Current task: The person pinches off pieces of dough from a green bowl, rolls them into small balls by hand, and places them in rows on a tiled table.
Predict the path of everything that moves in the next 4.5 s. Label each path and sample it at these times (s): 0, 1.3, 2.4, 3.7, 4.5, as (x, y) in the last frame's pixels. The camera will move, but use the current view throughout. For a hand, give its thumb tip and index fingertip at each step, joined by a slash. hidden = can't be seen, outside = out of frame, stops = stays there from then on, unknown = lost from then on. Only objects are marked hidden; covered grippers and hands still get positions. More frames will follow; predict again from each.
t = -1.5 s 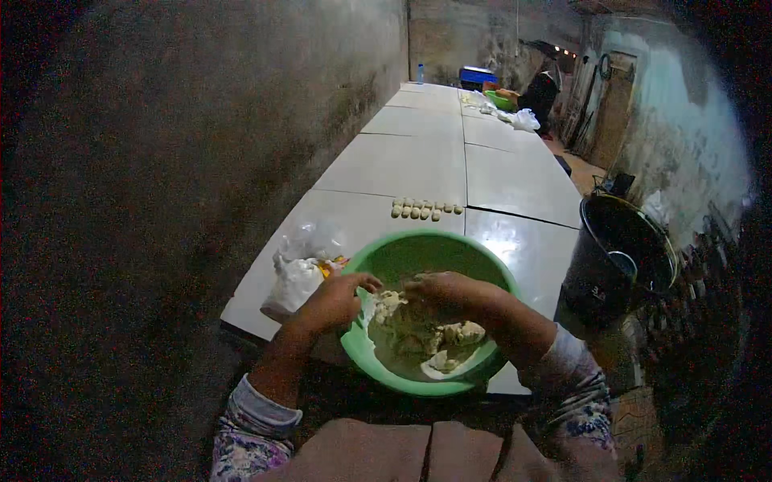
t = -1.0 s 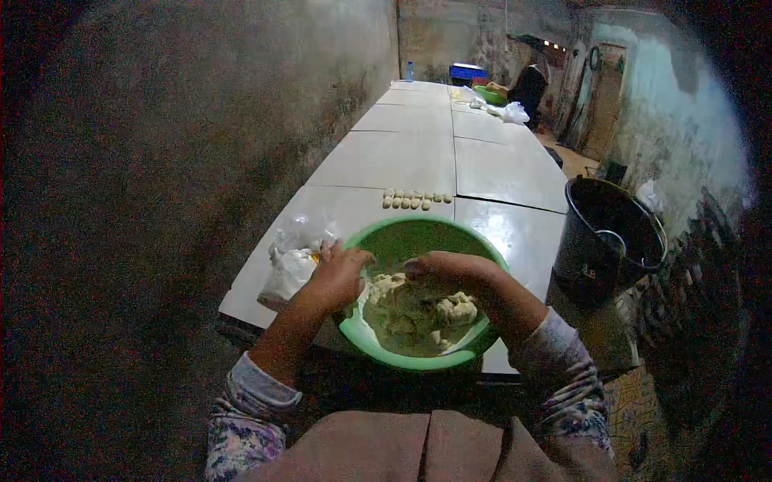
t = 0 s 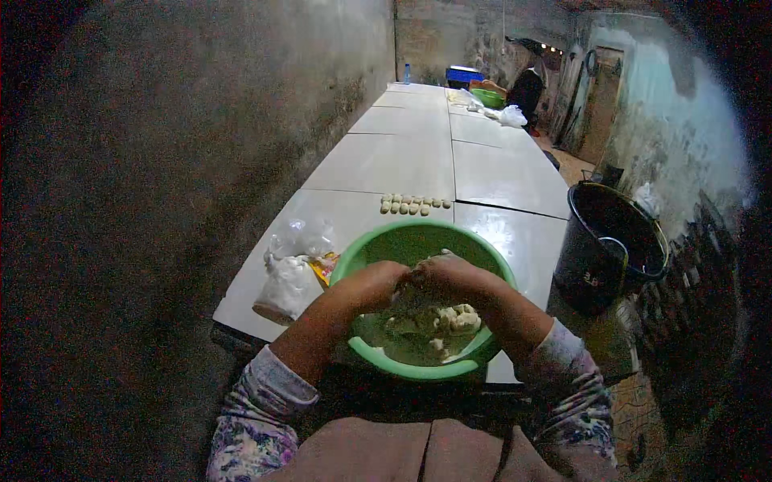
green plastic bowl: (423, 299) (423, 299) (430, 324) (437, 281) (437, 281)
small piece of dough: hidden hidden (423, 311) (430, 264) (435, 292)
left hand: (399, 293)/(409, 284) (393, 290)/(401, 276) (396, 346)/(404, 334) (424, 281)/(424, 286) (419, 314)/(434, 300)
right hand: (418, 287)/(415, 283) (412, 277)/(404, 268) (433, 315)/(423, 310) (442, 261)/(437, 264) (457, 249)/(448, 232)

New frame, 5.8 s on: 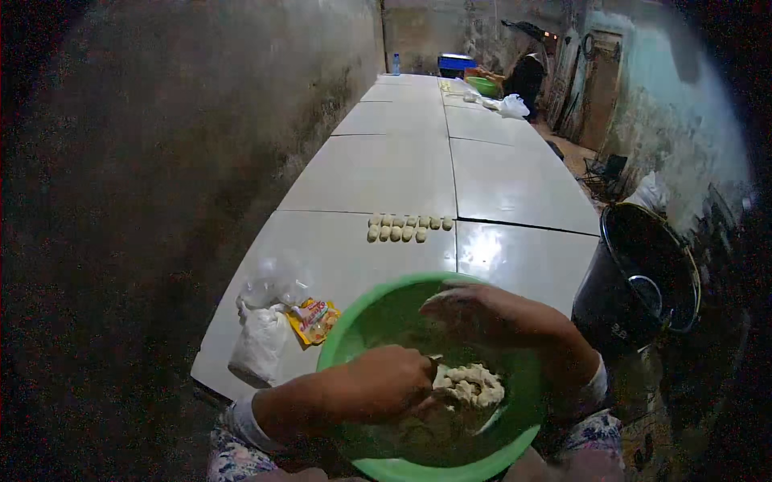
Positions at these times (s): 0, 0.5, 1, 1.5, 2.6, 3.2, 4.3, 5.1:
small piece of dough: (434, 359) (428, 325) (416, 311) (424, 316) (424, 321) (429, 317) (426, 316) (423, 325)
left hand: (426, 403)/(422, 386) (428, 343)/(410, 335) (417, 320)/(422, 334) (415, 318)/(430, 346) (423, 325)/(435, 331) (424, 328)/(423, 345) (424, 329)/(428, 337) (430, 343)/(426, 358)
right hand: (445, 325)/(432, 313) (441, 327)/(433, 314) (448, 311)/(439, 292) (444, 340)/(426, 311) (440, 346)/(415, 307) (434, 342)/(421, 310) (442, 331)/(438, 313) (440, 345)/(425, 320)

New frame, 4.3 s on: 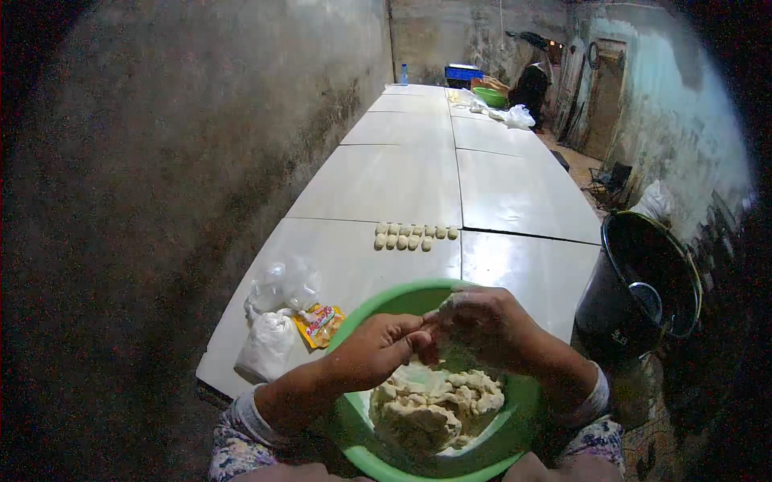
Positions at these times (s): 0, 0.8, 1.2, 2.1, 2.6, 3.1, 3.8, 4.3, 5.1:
left hand: (427, 333)/(431, 341) (432, 346)/(429, 361) (427, 325)/(441, 318) (434, 339)/(442, 331) (420, 321)/(436, 331) (436, 346)/(437, 334) (419, 332)/(429, 347) (418, 327)/(423, 354) (423, 325)/(432, 347)
right hand: (445, 335)/(440, 318) (442, 349)/(428, 324) (442, 342)/(423, 308) (448, 313)/(450, 304) (454, 322)/(436, 291) (442, 335)/(438, 317) (444, 332)/(436, 315) (446, 347)/(426, 316) (440, 336)/(436, 316)

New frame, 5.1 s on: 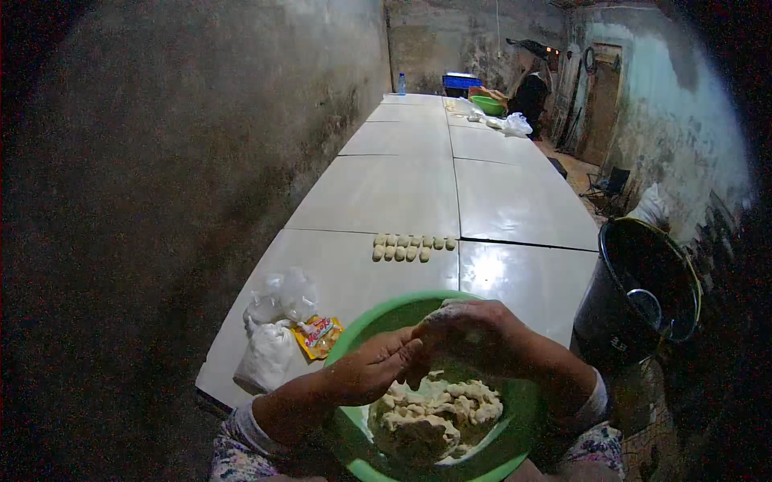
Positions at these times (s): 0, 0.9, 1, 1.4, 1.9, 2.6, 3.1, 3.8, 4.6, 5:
left hand: (421, 336)/(430, 358) (431, 352)/(431, 367) (429, 349)/(432, 364) (429, 351)/(425, 364) (430, 340)/(439, 358) (423, 340)/(421, 356) (433, 349)/(425, 362) (426, 340)/(429, 361) (427, 344)/(426, 364) (421, 337)/(430, 361)
right hand: (438, 347)/(433, 327) (444, 349)/(435, 333) (441, 343)/(434, 331) (446, 338)/(438, 331) (439, 345)/(431, 335) (443, 324)/(436, 321) (440, 334)/(438, 334) (434, 331)/(433, 346) (442, 330)/(435, 339) (446, 352)/(430, 330)

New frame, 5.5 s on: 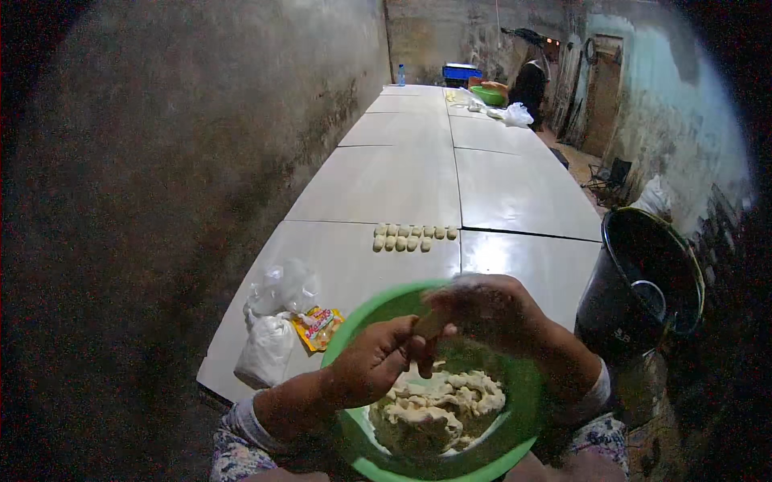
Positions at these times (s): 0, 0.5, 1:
small piece of dough: (431, 323) (421, 309) (433, 327)
right hand: (458, 315)/(432, 288) (442, 343)/(424, 264) (440, 333)/(432, 312)

